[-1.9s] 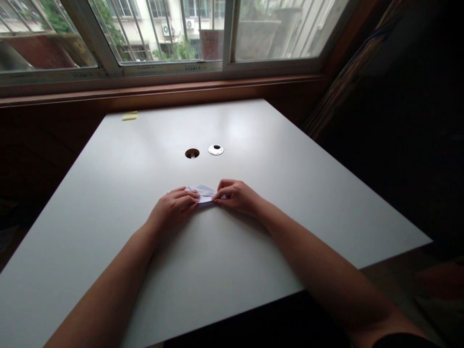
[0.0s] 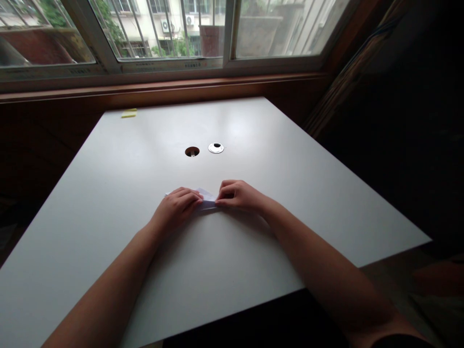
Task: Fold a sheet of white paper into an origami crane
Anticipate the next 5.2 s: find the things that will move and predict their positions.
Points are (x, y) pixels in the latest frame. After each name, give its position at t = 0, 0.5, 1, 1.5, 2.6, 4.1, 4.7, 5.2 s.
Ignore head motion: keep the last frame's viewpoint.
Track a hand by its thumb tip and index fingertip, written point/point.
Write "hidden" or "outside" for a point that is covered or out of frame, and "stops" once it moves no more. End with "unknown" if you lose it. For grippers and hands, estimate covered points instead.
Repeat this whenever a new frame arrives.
right hand: (219, 204)/(219, 205) (218, 205)/(218, 204) (217, 203)/(216, 202) (220, 201)/(219, 202) (209, 204)/(210, 204) (209, 202)/(214, 204) (218, 202)/(220, 203) (219, 201)/(222, 202)

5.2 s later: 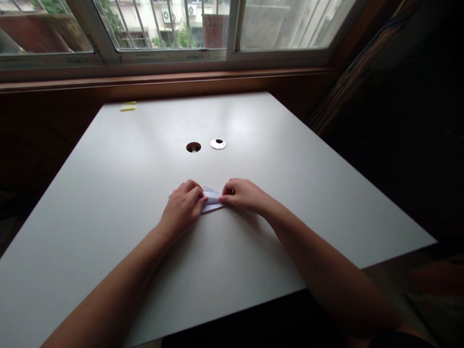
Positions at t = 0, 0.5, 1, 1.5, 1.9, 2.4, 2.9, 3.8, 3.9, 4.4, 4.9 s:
left hand: (205, 198)/(203, 200) (206, 197)/(203, 199) (205, 199)/(204, 200) (204, 196)/(204, 198) (204, 196)/(203, 198) (204, 196)/(203, 197) (203, 195)/(203, 195) (200, 198)/(197, 199) (200, 198)/(196, 201) (197, 199)/(193, 203) (195, 196)/(201, 192)
right hand: (221, 199)/(224, 200) (228, 200)/(229, 200) (227, 202)/(228, 201) (215, 197)/(216, 198) (214, 196)/(217, 197) (215, 197)/(217, 197) (215, 198)/(217, 196) (214, 203)/(208, 205) stops

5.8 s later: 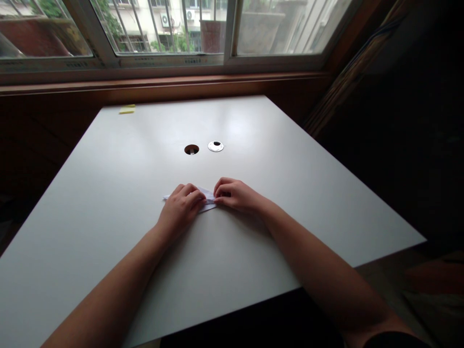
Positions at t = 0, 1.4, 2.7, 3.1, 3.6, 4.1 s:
left hand: (204, 201)/(204, 201) (205, 208)/(214, 200) (209, 212)/(220, 197) (209, 212)/(220, 196) (206, 211)/(217, 194) (207, 210)/(216, 193)
right hand: (217, 201)/(217, 202) (226, 187)/(227, 188) (221, 192)/(221, 192) (223, 190)/(225, 190) (223, 186)/(223, 186) (219, 188)/(221, 188)

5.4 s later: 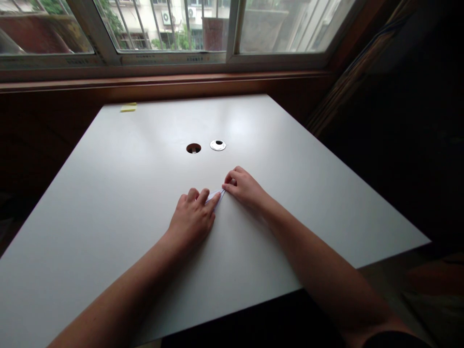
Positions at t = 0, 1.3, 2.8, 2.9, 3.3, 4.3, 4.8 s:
folded white paper: (213, 197) (213, 198) (216, 202) (218, 203) (224, 206) (222, 210) (221, 211)
left hand: (210, 210)/(221, 194) (210, 211)/(220, 194) (213, 209)/(220, 195) (215, 210)/(221, 196) (224, 221)/(227, 203) (222, 215)/(226, 200) (212, 216)/(224, 207)

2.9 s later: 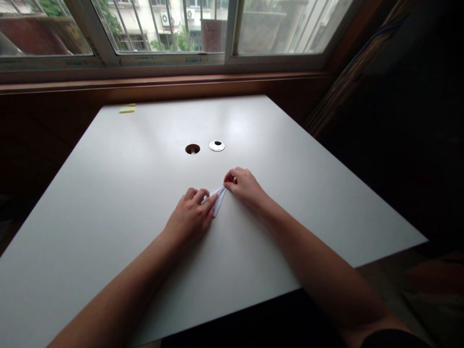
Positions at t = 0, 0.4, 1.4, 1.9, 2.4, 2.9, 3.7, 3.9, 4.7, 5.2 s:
folded white paper: (217, 203) (223, 205) (220, 210) (220, 211) (218, 210) (217, 211) (217, 211) (217, 210) (218, 213) (218, 218)
left hand: (214, 209)/(220, 196) (223, 221)/(226, 202) (220, 214)/(224, 199) (211, 216)/(223, 207) (212, 215)/(222, 206) (207, 216)/(222, 208) (204, 214)/(218, 209) (203, 212)/(218, 206) (207, 218)/(223, 211) (206, 218)/(219, 211)
right hand: (227, 184)/(226, 184) (229, 181)/(228, 181) (221, 187)/(222, 185) (221, 188)/(222, 185) (220, 196)/(224, 193) (220, 197)/(225, 194) (219, 198)/(224, 194) (219, 198)/(224, 194) (219, 192)/(222, 190) (219, 193)/(213, 192)

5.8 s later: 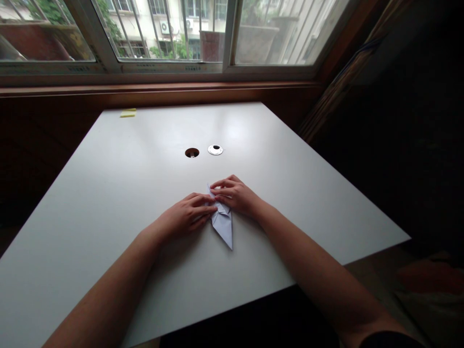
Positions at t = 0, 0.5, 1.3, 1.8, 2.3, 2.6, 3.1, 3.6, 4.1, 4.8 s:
left hand: (207, 217)/(220, 211) (204, 206)/(212, 193) (207, 207)/(209, 193) (210, 211)/(209, 194) (212, 212)/(216, 204) (212, 212)/(216, 204) (211, 212)/(215, 203) (211, 213)/(212, 210) stops
right hand: (216, 198)/(210, 195) (216, 203)/(209, 197) (214, 206)/(214, 206) (221, 219)/(218, 216) (225, 217)/(219, 212) (224, 222)/(218, 216) (224, 221)/(219, 218) (226, 218)/(218, 213) stops

